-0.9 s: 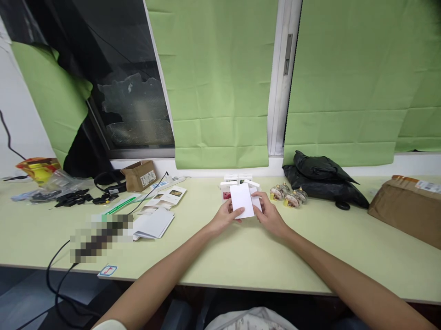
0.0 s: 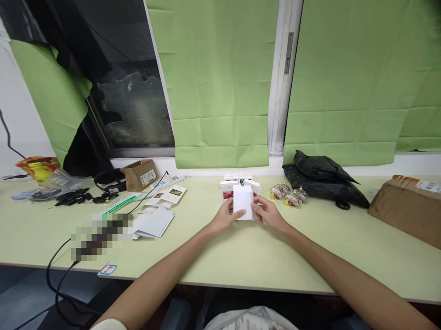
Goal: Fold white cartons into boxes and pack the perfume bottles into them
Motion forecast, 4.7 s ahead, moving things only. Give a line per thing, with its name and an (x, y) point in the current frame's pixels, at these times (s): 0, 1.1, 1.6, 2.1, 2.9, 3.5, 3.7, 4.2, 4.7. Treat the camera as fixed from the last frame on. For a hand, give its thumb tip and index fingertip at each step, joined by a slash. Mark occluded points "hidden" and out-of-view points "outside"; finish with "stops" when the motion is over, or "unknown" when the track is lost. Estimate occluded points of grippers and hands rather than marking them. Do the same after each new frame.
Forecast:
white folded card insert: (243, 203) (246, 204) (251, 200) (249, 202) (251, 197) (261, 188) (256, 192) stops
white carton with red picture: (254, 187) (254, 187) (252, 184) (252, 184) (238, 206) (242, 201) (244, 202) stops
left hand: (245, 210)/(243, 200) (246, 212)/(245, 202) (242, 206)/(241, 202) (238, 203)/(238, 198) stops
right hand: (252, 204)/(251, 206) (251, 205)/(251, 201) (256, 200)/(258, 200) (255, 202)/(254, 201) (256, 198)/(256, 198) (266, 191)/(263, 187) (263, 194)/(260, 189) (261, 195)/(261, 195) (260, 196)/(258, 195)

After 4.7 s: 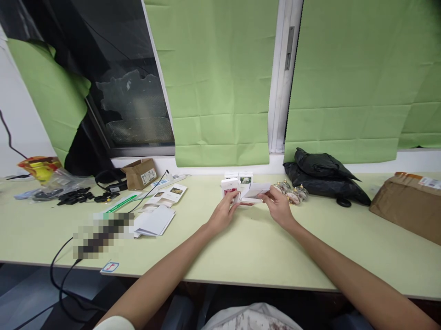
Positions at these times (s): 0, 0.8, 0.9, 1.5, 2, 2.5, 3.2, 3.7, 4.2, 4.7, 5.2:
white folded card insert: (256, 192) (256, 192) (255, 192) (253, 196) (255, 196) (254, 196) (252, 199) (250, 202) (249, 203) (249, 204) hidden
left hand: (239, 204)/(241, 193) (238, 204)/(241, 193) (238, 205)/(241, 194) (241, 210)/(241, 196) (239, 208)/(243, 203) (242, 210)/(241, 197) (241, 209)/(241, 193) (239, 209)/(244, 204) (240, 209)/(246, 207) (240, 210)/(243, 211) (240, 207)/(242, 201)
right hand: (260, 194)/(259, 193) (260, 195)/(258, 194) (260, 195)/(258, 195) (259, 198)/(260, 200) (258, 198)/(257, 197) (257, 200)/(256, 196) (260, 199)/(255, 198) (259, 202)/(255, 203) (259, 204)/(254, 205) (256, 208)/(252, 210) (254, 210)/(251, 197)

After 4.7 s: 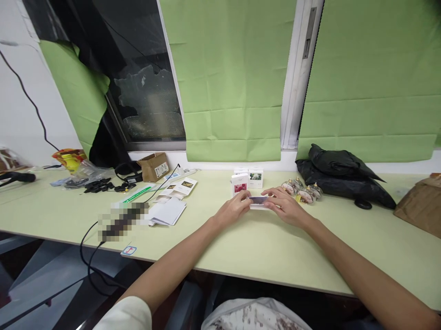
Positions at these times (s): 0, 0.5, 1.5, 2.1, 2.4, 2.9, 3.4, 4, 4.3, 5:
white carton with red picture: (258, 205) (255, 201) (256, 200) (259, 196) (260, 199) (258, 200) (257, 202) (258, 197) (258, 197) (256, 202)
left hand: (249, 206)/(252, 207) (249, 202)/(252, 197) (252, 204)/(245, 190) (253, 204)/(250, 194) (250, 205)/(250, 195) (251, 203)/(249, 194) (257, 207)/(251, 192) (253, 200)/(248, 189) (251, 199)/(247, 189) (254, 203)/(251, 193)
right hand: (266, 204)/(261, 206) (263, 206)/(261, 193) (267, 198)/(268, 182) (262, 203)/(266, 185) (266, 203)/(265, 193) (264, 204)/(264, 193) (262, 203)/(263, 192) (263, 200)/(264, 195) (262, 202)/(262, 196) (260, 208)/(258, 201)

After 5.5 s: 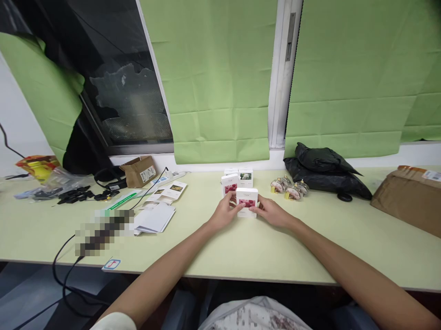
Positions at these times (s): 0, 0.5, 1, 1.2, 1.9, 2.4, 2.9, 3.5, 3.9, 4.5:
right hand: (251, 207)/(249, 201) (251, 208)/(249, 200) (252, 208)/(249, 201) (251, 208)/(249, 201) (252, 207)/(250, 200) (254, 204)/(252, 199) (262, 203)/(249, 192) stops

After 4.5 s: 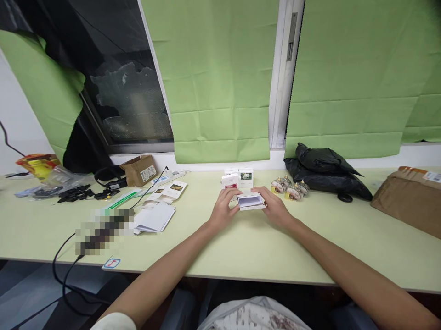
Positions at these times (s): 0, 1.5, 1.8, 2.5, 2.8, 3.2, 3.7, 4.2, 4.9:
right hand: (264, 204)/(251, 191) (256, 203)/(250, 195) stops

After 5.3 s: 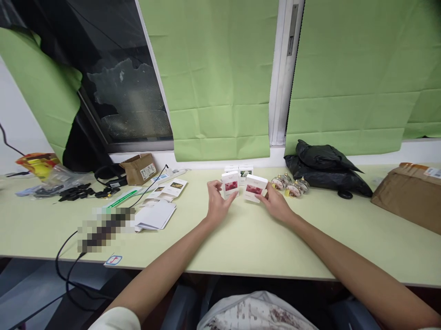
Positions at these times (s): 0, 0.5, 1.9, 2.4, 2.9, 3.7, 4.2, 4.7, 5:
white carton with red picture: (255, 189) (255, 190) (247, 196) stops
left hand: (235, 192)/(221, 183) (226, 193)/(222, 190) (249, 211)/(242, 198) (248, 210)/(239, 197) (244, 201)/(239, 189) (242, 199)/(243, 194) (242, 199)/(244, 197) (243, 201)/(240, 190) (243, 201)/(238, 189)
right hand: (258, 194)/(260, 187) (260, 195)/(258, 187) (253, 198)/(251, 188) (249, 210)/(246, 186) (254, 201)/(251, 192) (256, 197)/(252, 191) (256, 197)/(254, 197) stops

